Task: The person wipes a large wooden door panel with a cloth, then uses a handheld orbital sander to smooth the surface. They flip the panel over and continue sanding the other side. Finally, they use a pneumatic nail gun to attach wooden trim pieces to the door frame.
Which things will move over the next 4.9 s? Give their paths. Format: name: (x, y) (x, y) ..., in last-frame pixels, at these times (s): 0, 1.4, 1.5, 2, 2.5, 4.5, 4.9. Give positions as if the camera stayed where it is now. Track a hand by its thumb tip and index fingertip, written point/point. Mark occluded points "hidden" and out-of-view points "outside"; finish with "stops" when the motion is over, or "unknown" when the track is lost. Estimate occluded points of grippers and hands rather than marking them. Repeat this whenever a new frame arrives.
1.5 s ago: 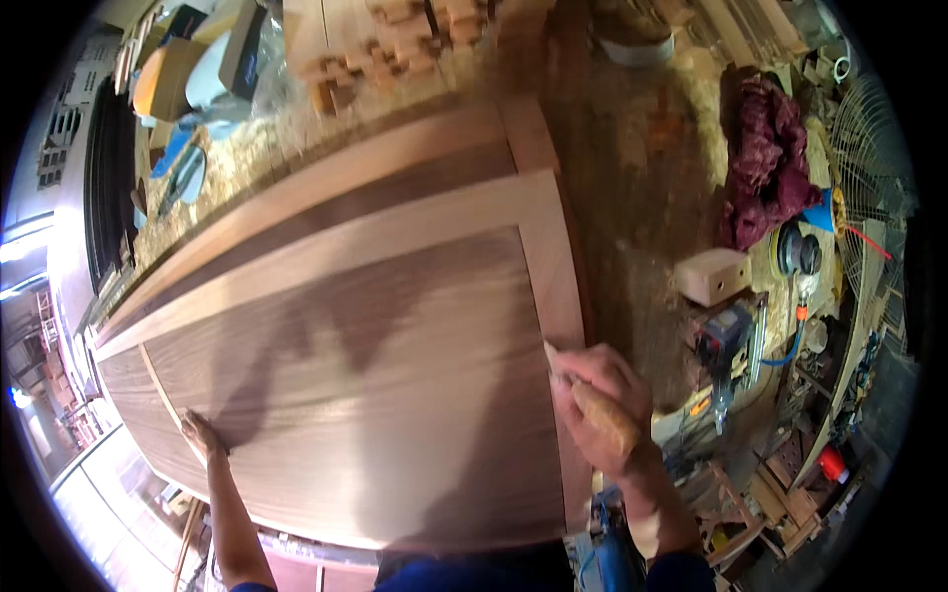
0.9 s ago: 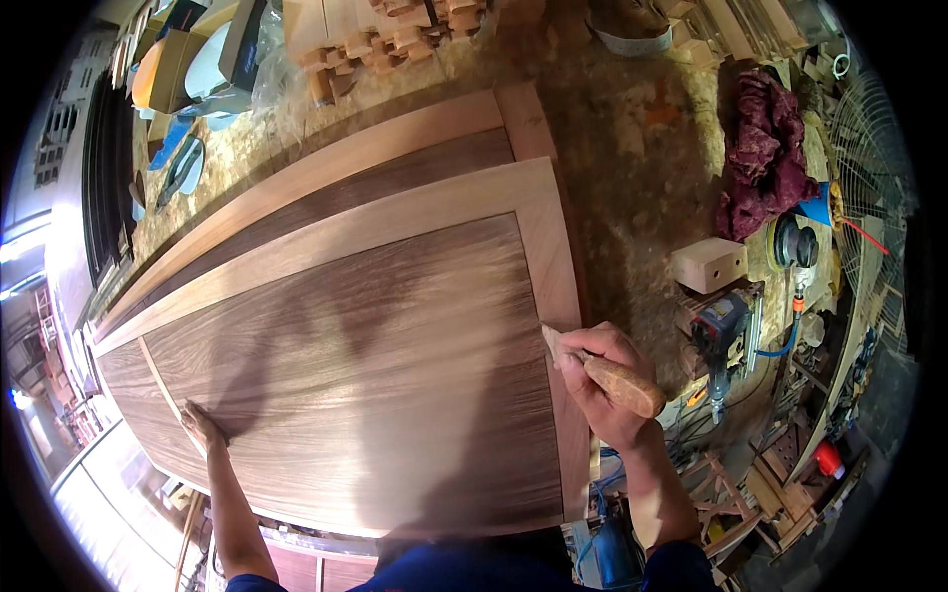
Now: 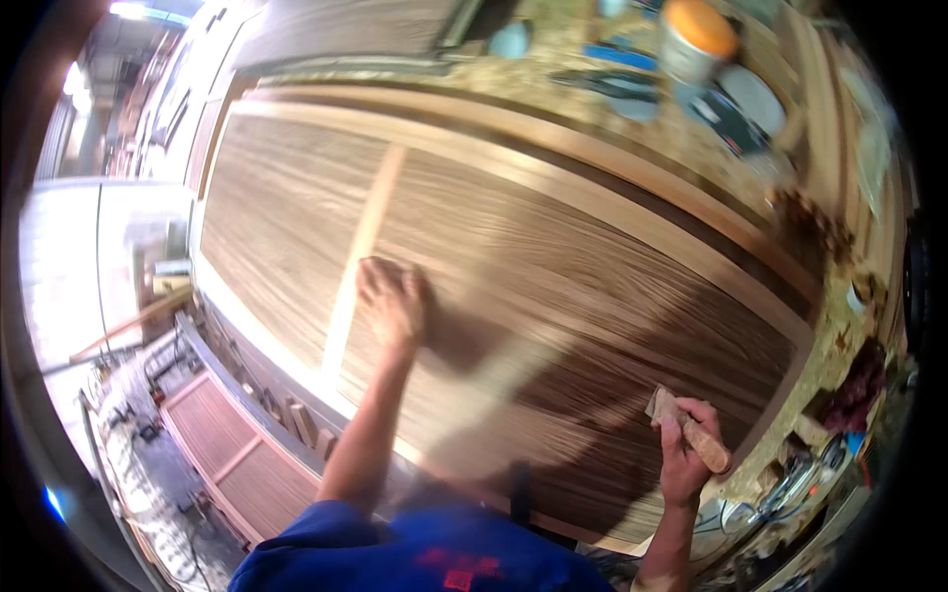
wooden-handled putty knife: (687, 428) (756, 456) (754, 457) (754, 461) (757, 462) (722, 435) (722, 435)
gray and red pneumatic nail gun: (792, 482) (792, 482) (792, 482) (792, 482) (792, 482) (551, 445) (537, 449)
left hand: (411, 270)/(369, 259) (381, 265)/(354, 231) (374, 262)/(348, 229) (365, 257)/(341, 226) unknown
right hand: (667, 417)/(675, 406) (744, 441)/(745, 436) (744, 443)/(746, 441) (742, 449)/(746, 452) (745, 448)/(749, 450) (544, 457)/(569, 463) (766, 408)/(798, 420)

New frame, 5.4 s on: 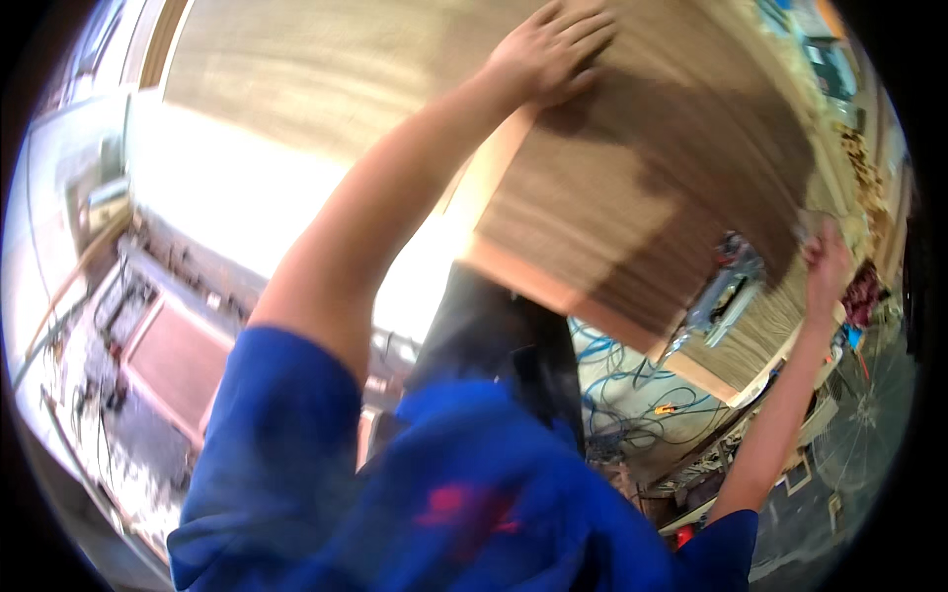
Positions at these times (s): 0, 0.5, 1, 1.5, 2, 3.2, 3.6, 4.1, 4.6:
wooden-handled putty knife: (816, 237) outside (717, 1) outside outside (547, 261) (610, 240) (634, 236) (634, 236)
gray and red pneumatic nail gun: (726, 289) (726, 289) (726, 289) (726, 289) (726, 289) (726, 289) (726, 289) (740, 300) (706, 8)
left hand: (597, 69)/(617, 23) (592, 108)/(600, 57) (578, 123)/(589, 78) (577, 127)/(589, 80) (578, 125)/(591, 79) (613, 75)/(621, 23) (609, 80)/(624, 33) (603, 93)/(605, 44) (590, 115)/(602, 72)
right hand: (829, 224)/(822, 225) (702, 6)/(705, 6) (706, 10)/(710, 5) (706, 7)/(709, 6) (708, 9)/(711, 6) (551, 267)/(546, 265) (592, 259)/(598, 265) (709, 319)/(725, 316) (686, 34)/(690, 50)

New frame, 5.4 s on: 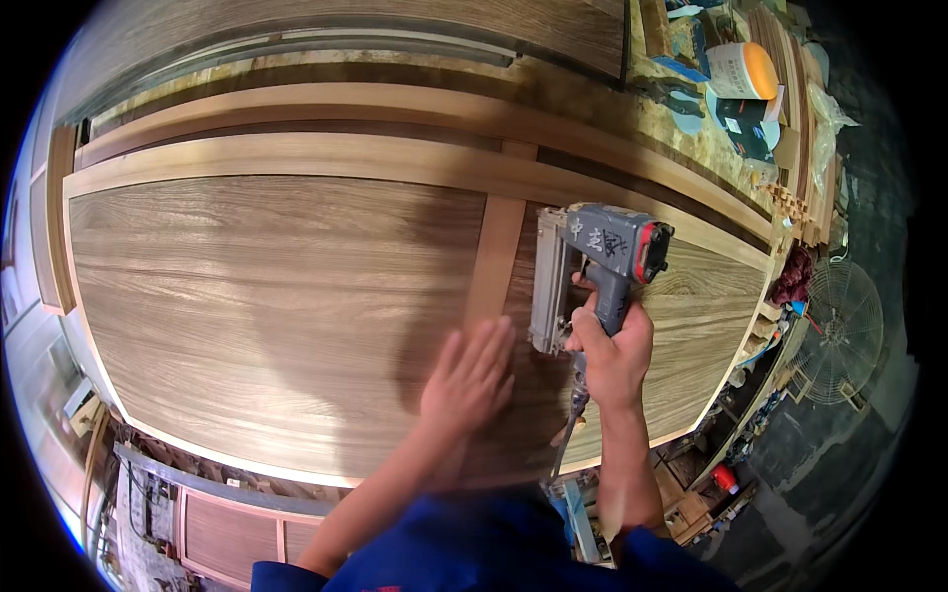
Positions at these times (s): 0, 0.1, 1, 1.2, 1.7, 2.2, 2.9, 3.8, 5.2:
wooden-handled putty knife: (566, 431) (566, 431) (566, 431) (566, 431) (552, 432) (692, 417) (688, 444) (657, 457) (665, 458)
gray and red pneumatic nail gun: (598, 266) (588, 269) (587, 292) (610, 372) (661, 474) (691, 478) (709, 453) (777, 323) (777, 298)
right hand: (574, 311)/(577, 286) (565, 316)/(570, 290) (566, 333)/(571, 337) (590, 407)/(591, 396) (640, 489)/(646, 480) (673, 489)/(677, 482) (693, 466)/(696, 459) (763, 339)/(764, 330) (763, 317)/(764, 305)

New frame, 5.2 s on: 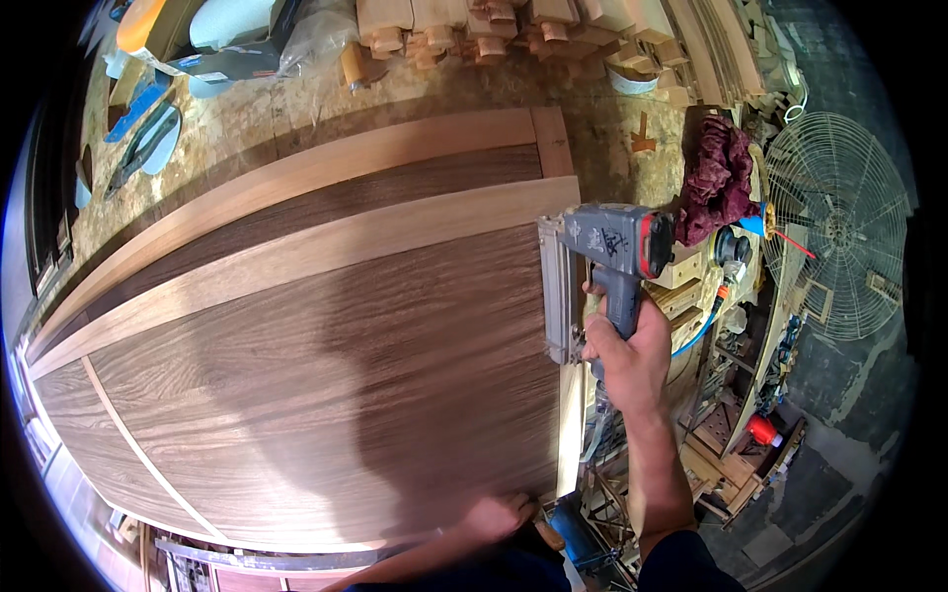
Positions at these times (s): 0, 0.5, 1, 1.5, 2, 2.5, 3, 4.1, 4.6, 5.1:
wooden-handled putty knife: (542, 527) (542, 528) (540, 527) (543, 526) (546, 530) (553, 532) outside (188, 570) (192, 560) (184, 549)
gray and red pneumatic nail gun: (604, 266) (624, 283) (618, 286) (620, 291) (647, 375) (633, 481) (588, 494) (297, 572) (279, 560) (256, 539)
left hand: (521, 515)/(526, 506) (519, 517)/(530, 507) (519, 515)/(527, 504) (518, 513)/(530, 501) (525, 520)/(537, 507) (525, 480)/(527, 466) (322, 558)/(317, 553) (207, 525)/(201, 521) (213, 520)/(204, 510) (208, 515)/(197, 501)
right hand: (590, 319)/(589, 287) (606, 336)/(609, 311) (600, 339)/(608, 318) (599, 348)/(606, 327) (624, 423)/(631, 401) (620, 507)/(624, 489) (579, 519)/(583, 497) (313, 591)/(309, 581) (297, 580)/(297, 574) (273, 559)/(272, 548)

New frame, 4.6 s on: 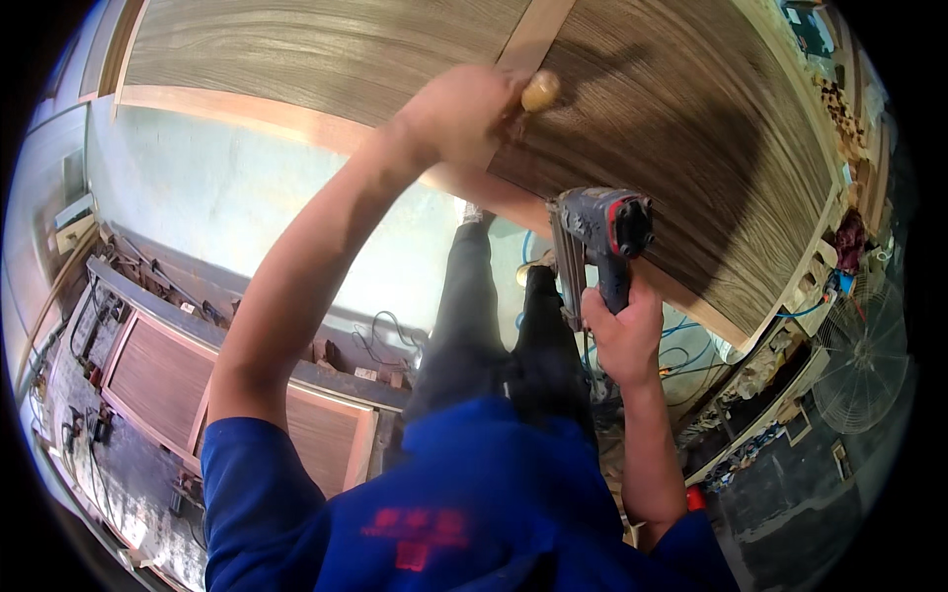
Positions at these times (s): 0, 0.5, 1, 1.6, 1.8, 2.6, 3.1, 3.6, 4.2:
wooden-handled putty knife: (536, 96) (512, 78) (523, 82) (369, 80) (310, 63) (275, 65) stops
gray and red pneumatic nail gun: (600, 241) (565, 196) (569, 197) (706, 377) (719, 386) (734, 374) (731, 380) (736, 376) (737, 375)
left hand: (516, 123)/(525, 99) (511, 112)/(523, 84) (512, 114)/(528, 85) (391, 92)/(398, 68) (337, 72)/(332, 60) (308, 73)/(298, 68) stops
right hand: (588, 292)/(592, 283) (552, 245)/(557, 230) (554, 245)/(561, 233) (690, 399)/(700, 395) (705, 401)/(711, 400) (724, 390)/(734, 379) (722, 394)/(723, 397) stops

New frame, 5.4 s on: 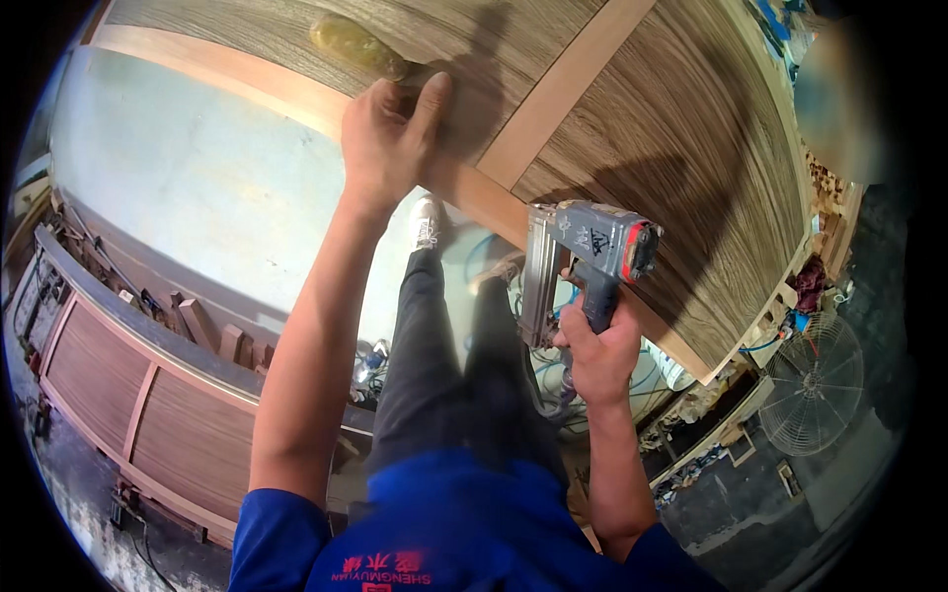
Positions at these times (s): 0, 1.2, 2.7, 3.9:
wooden-handled putty knife: (385, 62) (390, 74) (620, 299) (654, 303)
gray and red pneumatic nail gun: (590, 259) (596, 229) (654, 391) (673, 369)
left hand: (446, 81)/(438, 94) (452, 90)/(441, 101) (623, 296)/(630, 293) (640, 304)/(635, 297)
right hand: (565, 307)/(569, 284) (570, 277)/(573, 256) (641, 417)/(644, 407) (656, 391)/(657, 376)

